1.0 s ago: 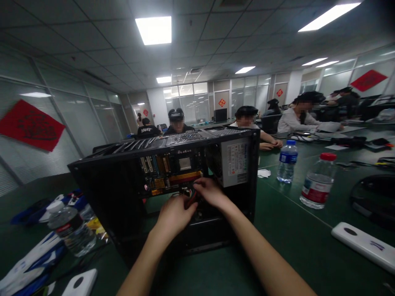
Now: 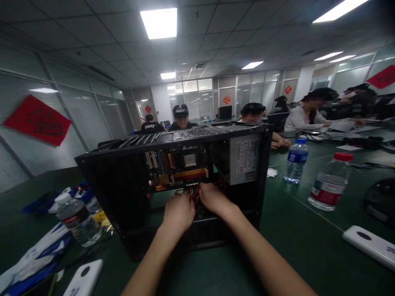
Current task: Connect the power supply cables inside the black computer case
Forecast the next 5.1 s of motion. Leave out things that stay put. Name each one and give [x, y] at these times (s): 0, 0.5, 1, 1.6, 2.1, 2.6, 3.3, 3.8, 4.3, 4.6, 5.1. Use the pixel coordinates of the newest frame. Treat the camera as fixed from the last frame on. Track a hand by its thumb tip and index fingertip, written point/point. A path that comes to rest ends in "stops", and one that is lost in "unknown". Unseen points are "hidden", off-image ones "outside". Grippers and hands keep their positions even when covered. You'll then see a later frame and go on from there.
right hand: [201, 189]/[199, 194] [203, 191]/[201, 194] [202, 191]/[201, 193] [203, 190]/[202, 193] [203, 191]/[201, 193] [201, 187]/[202, 192] [201, 186]/[203, 191] [196, 186]/[199, 191] [193, 190]/[197, 196] [192, 191]/[196, 199] [193, 203]/[194, 210]

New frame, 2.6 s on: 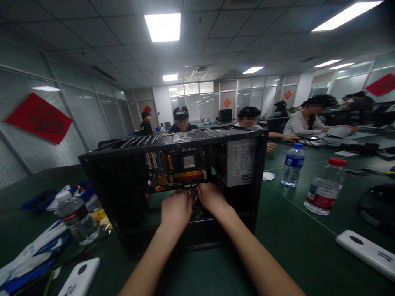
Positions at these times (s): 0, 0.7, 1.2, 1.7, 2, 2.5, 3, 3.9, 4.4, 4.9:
multicolored power cable bundle with black connector: [194, 196] [193, 195] [191, 192] [190, 193] [191, 193] [192, 197] [192, 198] [181, 189] [186, 180] [196, 168]
left hand: [189, 198]/[186, 199] [188, 197]/[184, 197] [189, 198]/[187, 197] [190, 199]/[188, 199] [191, 200]/[190, 202] [189, 207]/[189, 210] [188, 208]/[189, 211] [174, 182]/[167, 202] [167, 174]/[169, 171] [185, 189]/[187, 187]
right hand: [199, 188]/[200, 193] [199, 187]/[201, 192] [194, 187]/[197, 192] [191, 190]/[195, 197] [190, 192]/[194, 200] [191, 204]/[192, 211] [194, 206]/[194, 210] [183, 182]/[178, 182] [195, 194]/[201, 202] [197, 194]/[190, 194]

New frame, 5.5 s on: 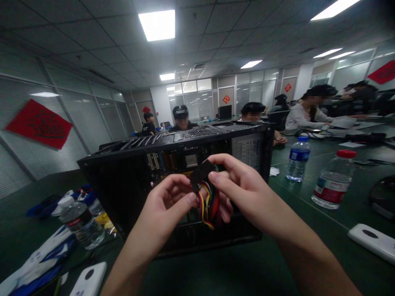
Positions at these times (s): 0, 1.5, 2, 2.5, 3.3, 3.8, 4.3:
multicolored power cable bundle with black connector: [204, 185] [194, 183] [192, 183] [194, 198] [194, 193] stops
left hand: [199, 195]/[193, 189] [189, 188]/[193, 174] [183, 187]/[184, 173] [186, 191]/[187, 202] [189, 191]/[185, 194] [191, 188]/[186, 192] [201, 198]/[195, 201]
right hand: [208, 174]/[201, 165] [198, 184]/[188, 165] [193, 184]/[185, 170] [202, 186]/[199, 180] [199, 189]/[197, 186] [200, 187]/[198, 187] [200, 183]/[194, 180]

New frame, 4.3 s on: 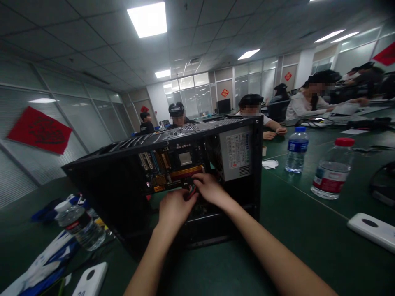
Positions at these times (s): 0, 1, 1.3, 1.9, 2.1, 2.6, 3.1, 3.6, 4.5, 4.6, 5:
left hand: [196, 196]/[190, 200] [190, 196]/[191, 202] [190, 197]/[190, 201] [189, 196]/[188, 199] [189, 196]/[187, 200] [183, 188]/[184, 191] [183, 187]/[184, 192] [189, 190]/[184, 188] [192, 192]/[186, 195] [190, 190]/[186, 196] [188, 190]/[186, 198]
right hand: [195, 181]/[189, 178] [198, 187]/[197, 191] [199, 189]/[198, 192] [199, 189]/[199, 193] [198, 188]/[200, 192] [197, 188]/[197, 191] [199, 188]/[199, 191] [199, 184]/[200, 188] [192, 179]/[196, 189] [192, 183]/[195, 192] [197, 211]/[200, 207]

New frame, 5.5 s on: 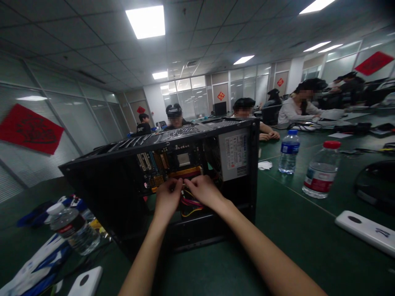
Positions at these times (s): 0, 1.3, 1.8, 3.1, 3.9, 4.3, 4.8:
multicolored power cable bundle with black connector: [188, 197] [192, 199] [188, 194] [176, 214] [173, 218] [162, 211] [169, 203]
left hand: [181, 179]/[182, 187] [183, 196]/[184, 180] [167, 175]/[173, 175] [151, 187]/[149, 193] [132, 190]/[136, 207] [113, 199]/[129, 191] [112, 208]/[137, 192]
right hand: [185, 180]/[191, 194] [179, 182]/[178, 179] [186, 173]/[183, 171] [170, 197]/[167, 198] [165, 202]/[160, 203] [162, 201]/[152, 192] [169, 211]/[160, 183]

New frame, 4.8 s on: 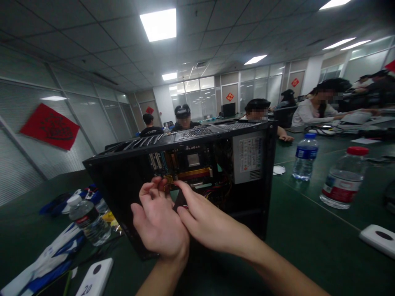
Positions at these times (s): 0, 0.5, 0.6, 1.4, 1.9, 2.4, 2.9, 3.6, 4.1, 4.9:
multicolored power cable bundle with black connector: [180, 201] [187, 192] [199, 185] [198, 191] [197, 184] [203, 191] [203, 188] [197, 184] [193, 197] [197, 198]
left hand: [129, 202]/[152, 188] [153, 190]/[159, 182] [171, 181]/[172, 170] [192, 189]/[185, 173] [190, 188]/[182, 173] [200, 185]/[208, 190] [203, 185]/[211, 183] [195, 184]/[203, 184] [191, 179]/[193, 192] [192, 192]/[192, 198]
right hand: [181, 209]/[171, 182] [185, 201]/[176, 174] [193, 184]/[188, 159] [199, 173]/[189, 157] [195, 184]/[197, 154] [209, 176]/[206, 157] [211, 176]/[203, 162] [198, 181]/[199, 160] [191, 180]/[191, 185] [200, 189]/[204, 193]

